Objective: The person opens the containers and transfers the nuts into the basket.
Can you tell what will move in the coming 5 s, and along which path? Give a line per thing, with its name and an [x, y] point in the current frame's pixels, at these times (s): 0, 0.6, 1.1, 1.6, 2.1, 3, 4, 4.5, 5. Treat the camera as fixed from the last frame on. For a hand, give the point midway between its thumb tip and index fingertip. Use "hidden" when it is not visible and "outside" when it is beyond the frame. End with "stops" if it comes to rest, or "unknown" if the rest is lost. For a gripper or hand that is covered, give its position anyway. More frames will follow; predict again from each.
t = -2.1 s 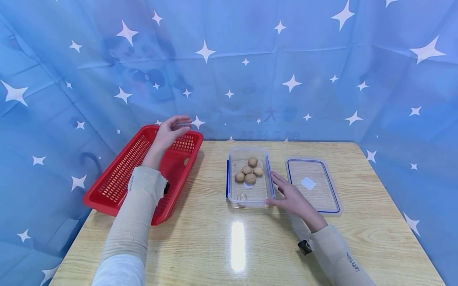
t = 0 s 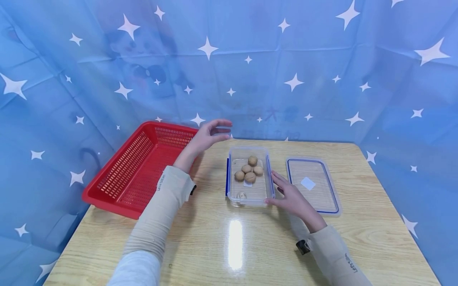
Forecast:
round tan nut: [250, 178] [250, 178] [250, 178] [255, 179] [260, 181] [261, 183] [261, 180] [263, 171] [257, 162]
left hand: [236, 130] [246, 144] [257, 158] [264, 170] [270, 179] [269, 182] [267, 179] [267, 170] [262, 160]

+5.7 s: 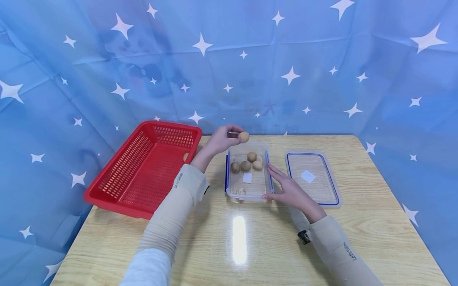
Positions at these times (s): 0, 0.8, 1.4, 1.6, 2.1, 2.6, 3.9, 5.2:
round tan nut: [244, 137] [200, 114] [182, 131] [180, 138] [180, 152] [180, 155] stops
left hand: [248, 136] [204, 114] [185, 130] [184, 137] [185, 149] [185, 153] [188, 137] [224, 119]

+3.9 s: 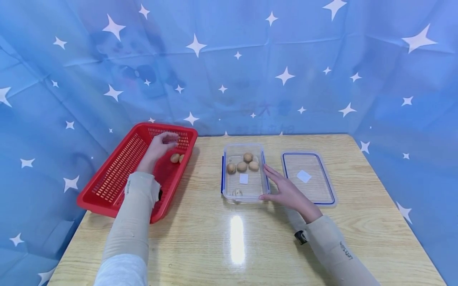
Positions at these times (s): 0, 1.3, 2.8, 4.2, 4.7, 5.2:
round tan nut: [242, 167] [242, 167] [242, 167] [257, 177] stops
left hand: [183, 139] [219, 121] [243, 146] [261, 175] stops

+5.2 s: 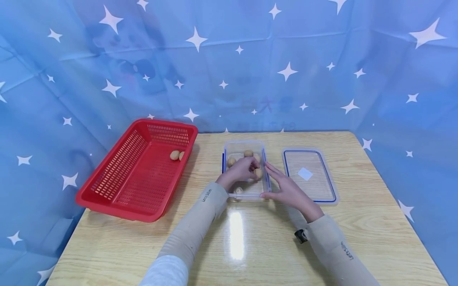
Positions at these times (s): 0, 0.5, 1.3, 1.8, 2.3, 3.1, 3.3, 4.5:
round tan nut: [258, 172] [258, 172] [253, 147] [238, 118] [213, 109] [173, 113] [169, 118] [164, 140]
left hand: [264, 173] [264, 172] [259, 145] [244, 118] [218, 109] [178, 112] [173, 117] [168, 139]

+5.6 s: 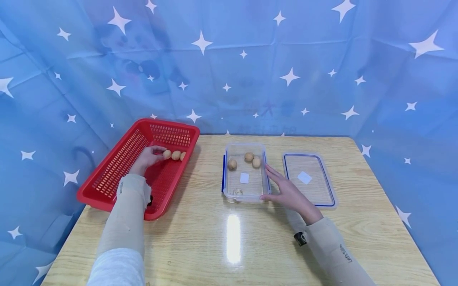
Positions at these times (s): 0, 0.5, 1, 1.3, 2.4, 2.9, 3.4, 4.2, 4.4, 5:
left hand: [173, 153] [173, 155] [172, 156] [173, 156] [169, 145] [171, 136] [174, 128] [189, 115] [196, 112] [213, 111]

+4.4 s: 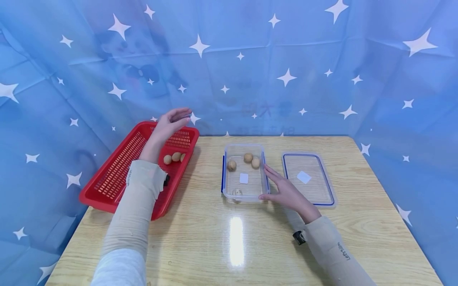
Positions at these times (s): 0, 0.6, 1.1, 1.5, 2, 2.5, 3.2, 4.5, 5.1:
pale oval nut: [255, 163] [255, 163] [255, 163] [255, 163] [255, 163] [255, 163] [255, 163] [257, 169] [257, 174]
left hand: [195, 114] [211, 113] [223, 116] [231, 121] [240, 131] [249, 141] [258, 151] [263, 168] [263, 172]

